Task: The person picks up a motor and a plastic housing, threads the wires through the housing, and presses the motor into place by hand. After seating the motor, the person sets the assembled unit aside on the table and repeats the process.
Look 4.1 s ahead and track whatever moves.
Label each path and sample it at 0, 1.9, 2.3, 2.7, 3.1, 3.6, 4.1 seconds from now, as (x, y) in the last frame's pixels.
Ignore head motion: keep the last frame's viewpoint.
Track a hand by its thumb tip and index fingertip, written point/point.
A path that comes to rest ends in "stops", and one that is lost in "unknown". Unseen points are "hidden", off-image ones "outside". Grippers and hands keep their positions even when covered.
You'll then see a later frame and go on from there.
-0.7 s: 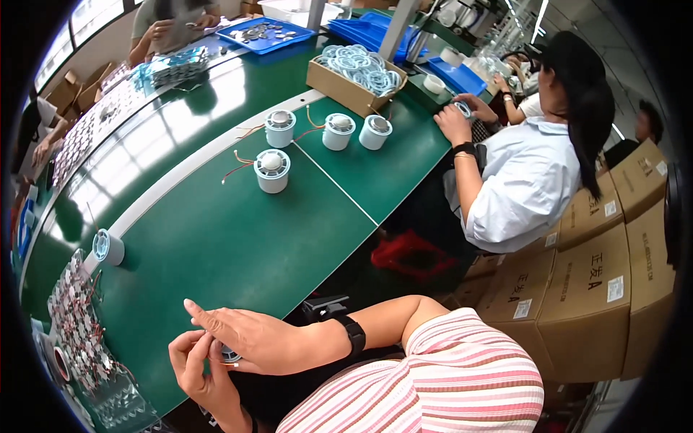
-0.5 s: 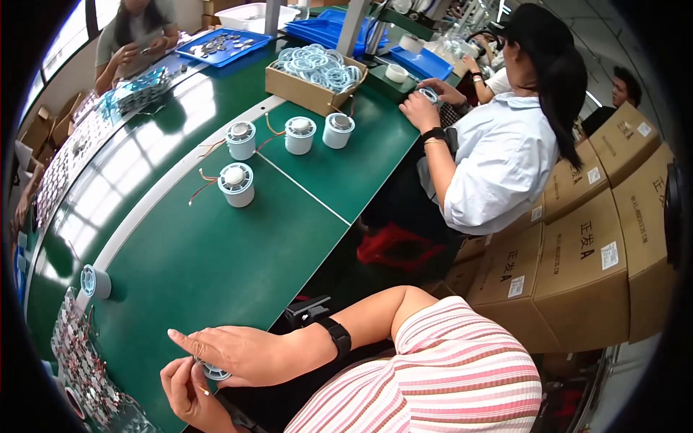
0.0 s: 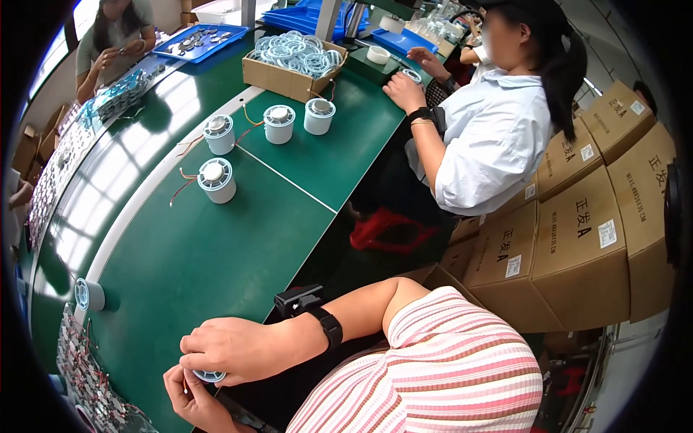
light blue plastic housing with wire: (209, 372) (200, 332) (198, 334) (182, 354) stops
round silver motor with red wires: hidden hidden (127, 427) (163, 427) (212, 392) (213, 399) (221, 397)
left hand: (181, 367)/(188, 369) (128, 416)/(123, 412) (127, 429)/(125, 429) outside (192, 402)/(194, 395) (195, 407)/(196, 399) (212, 404)/(207, 404)
right hand: (219, 379)/(184, 359) (239, 331)/(195, 319) (237, 332)/(193, 320) (232, 350)/(186, 325) (241, 391)/(217, 400) (245, 387)/(232, 386) (230, 387)/(217, 391)

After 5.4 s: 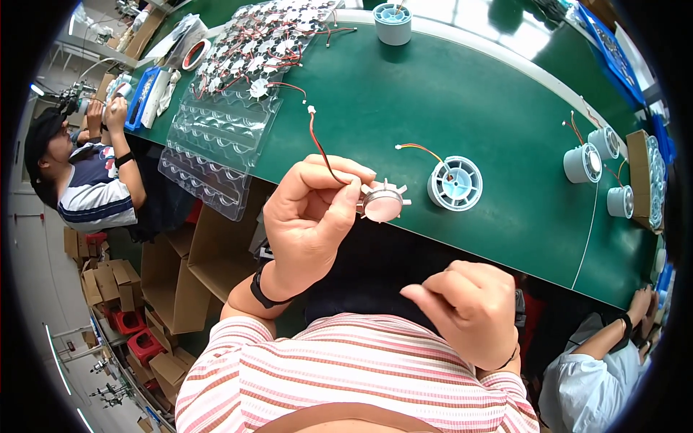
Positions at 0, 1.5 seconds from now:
round silver motor with red wires: (382, 202) (461, 194)
left hand: (352, 189)/(348, 183) (429, 177)/(426, 177)
right hand: (422, 300)/(420, 270) (465, 219)/(465, 192)

